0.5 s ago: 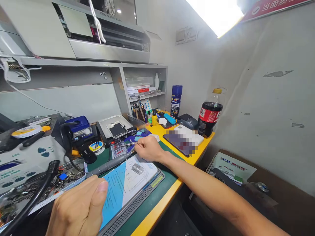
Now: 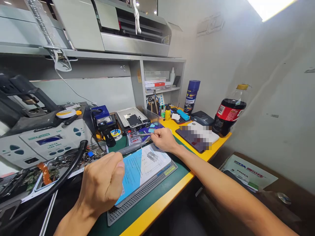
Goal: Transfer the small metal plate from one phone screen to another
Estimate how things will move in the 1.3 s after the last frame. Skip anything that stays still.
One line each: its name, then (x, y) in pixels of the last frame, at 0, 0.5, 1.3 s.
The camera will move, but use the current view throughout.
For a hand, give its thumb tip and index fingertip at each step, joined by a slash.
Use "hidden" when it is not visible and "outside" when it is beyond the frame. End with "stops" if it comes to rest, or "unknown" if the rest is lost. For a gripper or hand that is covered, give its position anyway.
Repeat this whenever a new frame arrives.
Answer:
dark gray pen-shaped tool: (133, 148) (132, 147) (124, 149)
left hand: (120, 161)/(117, 177) (114, 153)/(117, 156) (122, 157)/(126, 151)
right hand: (148, 135)/(153, 136) (148, 134)/(153, 137) (140, 147)/(139, 145)

